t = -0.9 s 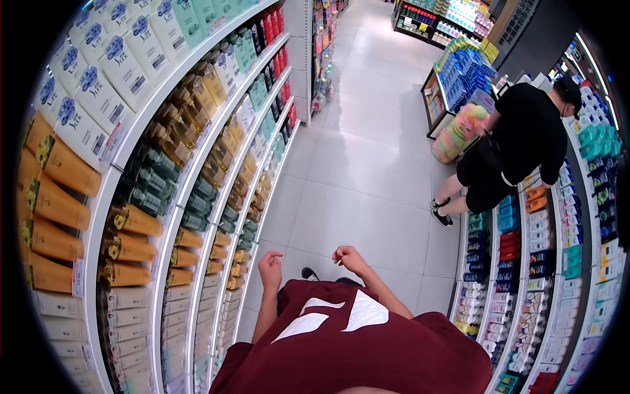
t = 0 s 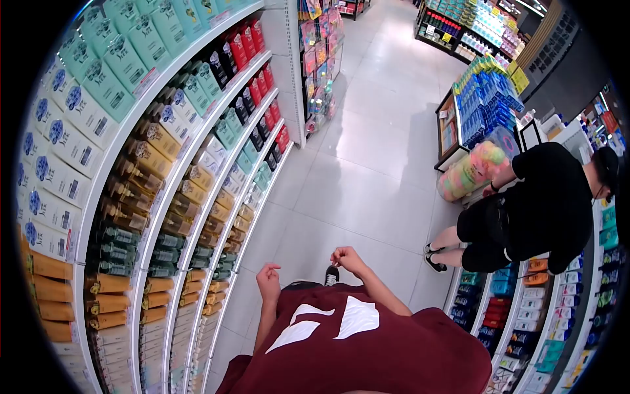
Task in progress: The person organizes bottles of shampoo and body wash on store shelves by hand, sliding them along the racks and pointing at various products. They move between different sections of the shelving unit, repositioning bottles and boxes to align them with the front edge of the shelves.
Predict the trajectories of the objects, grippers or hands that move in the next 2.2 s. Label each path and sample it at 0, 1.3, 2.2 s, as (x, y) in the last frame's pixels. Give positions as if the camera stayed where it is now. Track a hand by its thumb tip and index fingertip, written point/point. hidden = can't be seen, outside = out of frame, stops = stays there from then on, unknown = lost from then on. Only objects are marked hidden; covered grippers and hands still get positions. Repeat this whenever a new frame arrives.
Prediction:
left hand: (273, 272)/(279, 266) (245, 180)/(251, 173) (255, 139)/(257, 132)
right hand: (337, 257)/(337, 257) (313, 172)/(310, 169) (308, 112)/(306, 111)

